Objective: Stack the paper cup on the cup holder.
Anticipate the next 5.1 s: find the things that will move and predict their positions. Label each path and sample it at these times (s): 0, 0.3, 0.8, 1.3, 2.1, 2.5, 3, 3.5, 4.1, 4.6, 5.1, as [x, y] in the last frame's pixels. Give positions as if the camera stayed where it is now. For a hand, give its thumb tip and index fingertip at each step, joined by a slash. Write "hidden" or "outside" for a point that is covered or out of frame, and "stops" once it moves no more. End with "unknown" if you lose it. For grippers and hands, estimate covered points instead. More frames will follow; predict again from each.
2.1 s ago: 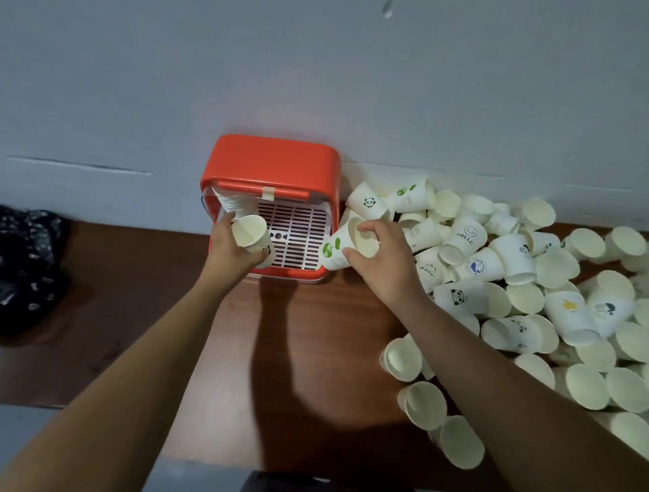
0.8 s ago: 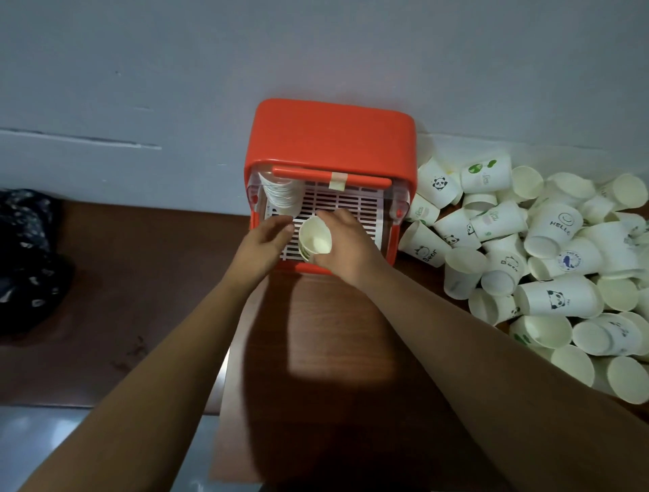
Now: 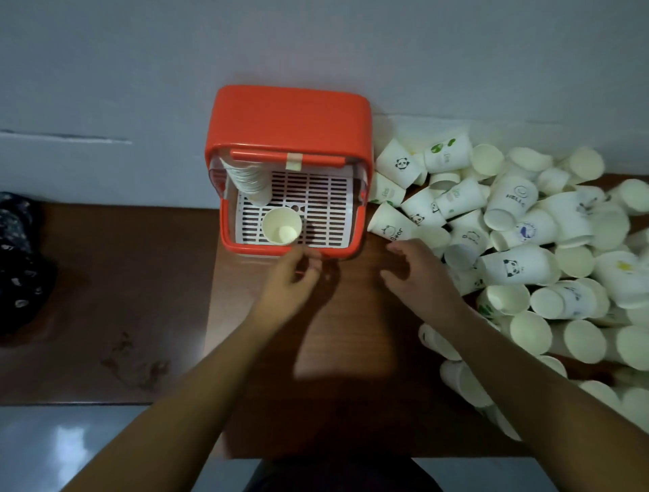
white paper cup: [433, 241] [433, 241] [424, 243] [342, 257] [277, 224] [270, 227] hidden hidden hidden hidden hidden
paper cup with black lettering: [467, 240] [467, 240] [453, 256] [417, 235] [350, 232] [298, 214] [280, 223] [276, 223] [281, 224] stops
paper cup with panda print: [464, 279] [464, 279] [464, 279] [464, 279] [464, 279] [464, 279] [464, 279] [464, 279] [464, 279] [472, 277] [398, 252]
paper cup with green leaves: [504, 300] [504, 300] [504, 300] [504, 300] [504, 300] [504, 300] [504, 300] [504, 300] [504, 300] [500, 302] [466, 252]
left hand: [318, 265]/[321, 262] [412, 257]/[406, 237] [417, 251]/[410, 255] [344, 271]/[312, 238] [287, 246]/[265, 212] [262, 241]/[252, 209] [261, 230]/[259, 210] [265, 227]/[263, 204] [439, 294]/[427, 276] [472, 297]/[447, 267] [388, 262]/[356, 234]
right hand: [382, 272]/[387, 247] [471, 269]/[481, 241] [479, 255]/[462, 250] [422, 230]/[421, 207] [349, 222]/[352, 211] [295, 228]/[310, 188] [278, 242]/[275, 194] [273, 247]/[290, 201] [509, 299]/[521, 267] [502, 319]/[506, 282] [460, 268]/[468, 215]

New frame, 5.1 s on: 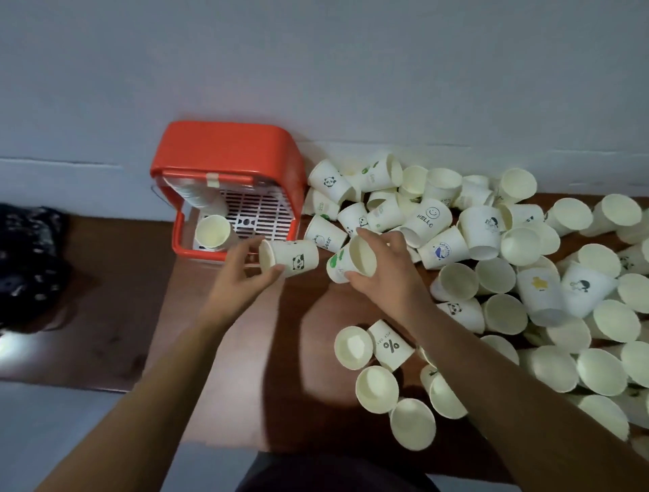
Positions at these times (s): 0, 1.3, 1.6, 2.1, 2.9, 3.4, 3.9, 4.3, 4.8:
paper cup with green leaves: [352, 260] [214, 231] [219, 231] [221, 232] [221, 232] [221, 232] hidden hidden hidden
white paper cup: [353, 347] [353, 347] [353, 347] [353, 347] [358, 347] [258, 305] [203, 226] [222, 230] hidden
white paper cup: [376, 389] [376, 389] [376, 389] [376, 389] [374, 386] [327, 325] [251, 243] [235, 225] [206, 223]
left hand: [275, 264]/[260, 241] [191, 230]/[200, 222] [206, 244]/[210, 219] [221, 277]/[225, 268] [355, 375]/[355, 334] [261, 322]/[247, 275] [208, 241]/[193, 200] [226, 249]/[223, 209] [193, 239]/[199, 214]
right hand: [344, 273]/[356, 227] [210, 245]/[219, 209] [214, 250]/[230, 212] [296, 282]/[309, 258] [372, 415]/[385, 367] [317, 344]/[333, 297] [241, 259]/[262, 219] [222, 238]/[247, 204] [200, 242]/[216, 203]

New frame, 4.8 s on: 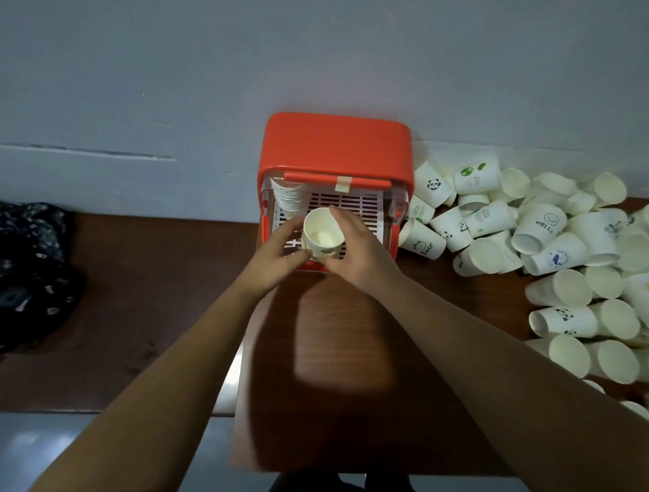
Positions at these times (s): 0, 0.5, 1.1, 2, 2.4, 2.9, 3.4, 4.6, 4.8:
paper cup with Bear print: [422, 239] [422, 239] [422, 239] [438, 269] [414, 267] [318, 235] [328, 235] hidden hidden
white paper cup with small dark print: [479, 258] [479, 258] [479, 258] [478, 265] [464, 259] [409, 259] [381, 236] [324, 233] [324, 233]
left hand: [316, 251]/[315, 221] [321, 252]/[314, 218] [402, 298]/[405, 287] [430, 285]/[424, 253] [415, 280]/[391, 257] [333, 249]/[296, 210] [340, 262]/[327, 215] [304, 253]/[299, 234] [347, 277]/[349, 268]
right hand: [321, 254]/[334, 209] [327, 254]/[335, 214] [474, 271]/[477, 246] [483, 285]/[486, 258] [462, 273]/[475, 237] [407, 273]/[426, 233] [377, 245]/[403, 207] [369, 263]/[377, 234] [445, 278]/[452, 253]

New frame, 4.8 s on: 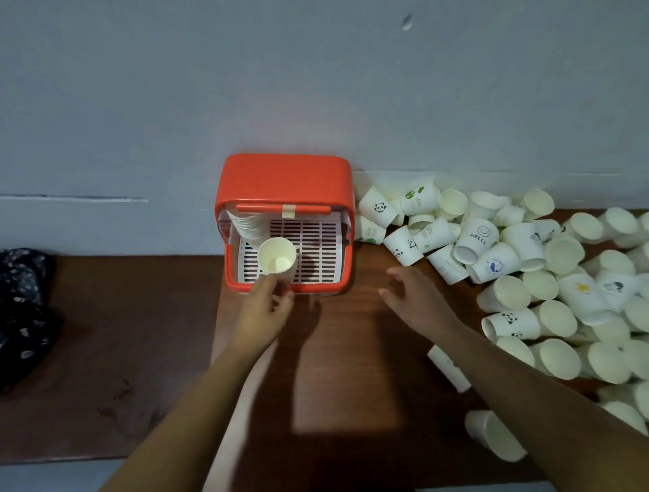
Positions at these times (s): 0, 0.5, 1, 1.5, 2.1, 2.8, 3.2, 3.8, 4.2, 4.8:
paper cup with panda print: [377, 206] [377, 206] [387, 211] [410, 224] [312, 256] [281, 256] [269, 259] hidden hidden hidden
paper cup with HELLO smiley: [476, 239] [476, 239] [473, 244] [463, 226] [370, 267] [330, 253] [286, 239] [276, 256] stops
paper cup with green leaves: [447, 264] [447, 264] [447, 264] [447, 264] [447, 264] [447, 264] [447, 264] [447, 264] [447, 264] [425, 280]
left hand: [296, 294]/[298, 286] [416, 216]/[410, 203] [373, 214]/[365, 196] [395, 214]/[395, 218] [306, 268]/[289, 261] [289, 276]/[273, 237] [258, 269]/[253, 242] [265, 264]/[264, 241] [264, 283]/[267, 276] [396, 270]/[384, 259]
right hand: [385, 289]/[392, 266] [488, 234]/[506, 225] [475, 233]/[482, 232] [464, 231]/[462, 228] [365, 271]/[368, 255] [324, 258]/[337, 227] [277, 257]/[294, 218] [274, 274]/[287, 234] [352, 269]/[365, 247] [426, 287]/[438, 268]

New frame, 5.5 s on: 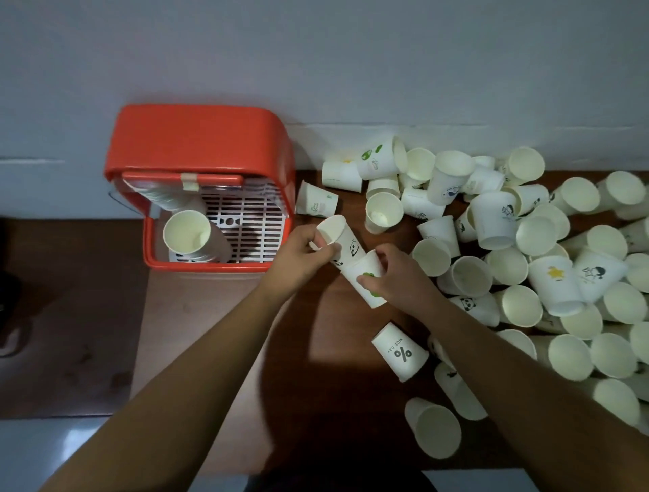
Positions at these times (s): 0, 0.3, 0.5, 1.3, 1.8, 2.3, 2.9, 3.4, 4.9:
paper cup with panda print: [340, 240] [279, 235] [167, 217] [180, 234] hidden hidden hidden hidden hidden
paper cup with green leaves: [366, 278] [337, 270] [302, 256] [226, 226] [188, 220] [205, 232] [222, 210] [225, 193] hidden
stack of nested paper cups: hidden hidden hidden hidden [161, 246] [183, 245] [206, 220] [214, 201] [216, 197]
left hand: [336, 248]/[321, 257] [270, 253]/[245, 224] [169, 239]/[138, 196] [186, 249]/[172, 203] [150, 229]/[149, 198] [169, 245]/[170, 218] [192, 238]/[191, 215] [201, 212]/[203, 202] [398, 233]/[391, 196]
right hand: [358, 278]/[372, 255] [319, 272]/[336, 236] [275, 261]/[296, 218] [189, 233]/[214, 191] [166, 242]/[175, 201] [189, 259]/[207, 230] [207, 239]/[222, 218] [214, 212]/[225, 199] [417, 274]/[427, 241]

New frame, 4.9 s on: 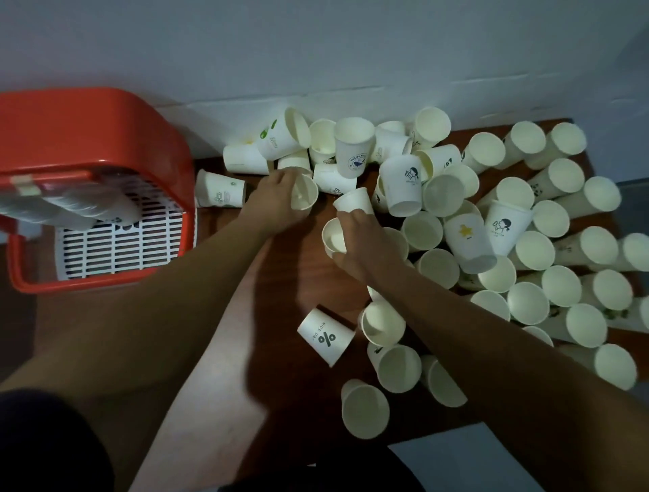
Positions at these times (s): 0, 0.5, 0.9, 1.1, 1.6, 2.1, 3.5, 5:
white paper cup with green print: [301, 191] [177, 225] [61, 243] [100, 247] [141, 249] [106, 257] hidden hidden
white paper cup: [338, 236] [277, 232] [176, 254] [174, 263] [186, 266] [118, 241] [134, 241] hidden
paper cup with green leaves and text: [220, 190] [220, 190] [220, 190] [220, 190] [220, 190] [220, 190] [220, 190] [152, 234]
white paper cup with blue print: [354, 203] [354, 203] [354, 203] [354, 203] [354, 203] [354, 203] [354, 203] [269, 230]
left hand: [309, 212]/[298, 173] [194, 250]/[170, 198] [98, 259]/[57, 205] [134, 267]/[99, 218] [167, 275]/[143, 220] [99, 254]/[96, 230] [225, 234]/[227, 212] [150, 246]/[130, 223]
right hand: [333, 253]/[339, 217] [276, 251]/[289, 205] [174, 271]/[187, 212] [172, 279]/[185, 221] [182, 281]/[197, 227] [118, 258]/[123, 208] [315, 217]/[340, 190] [247, 223]/[289, 190]

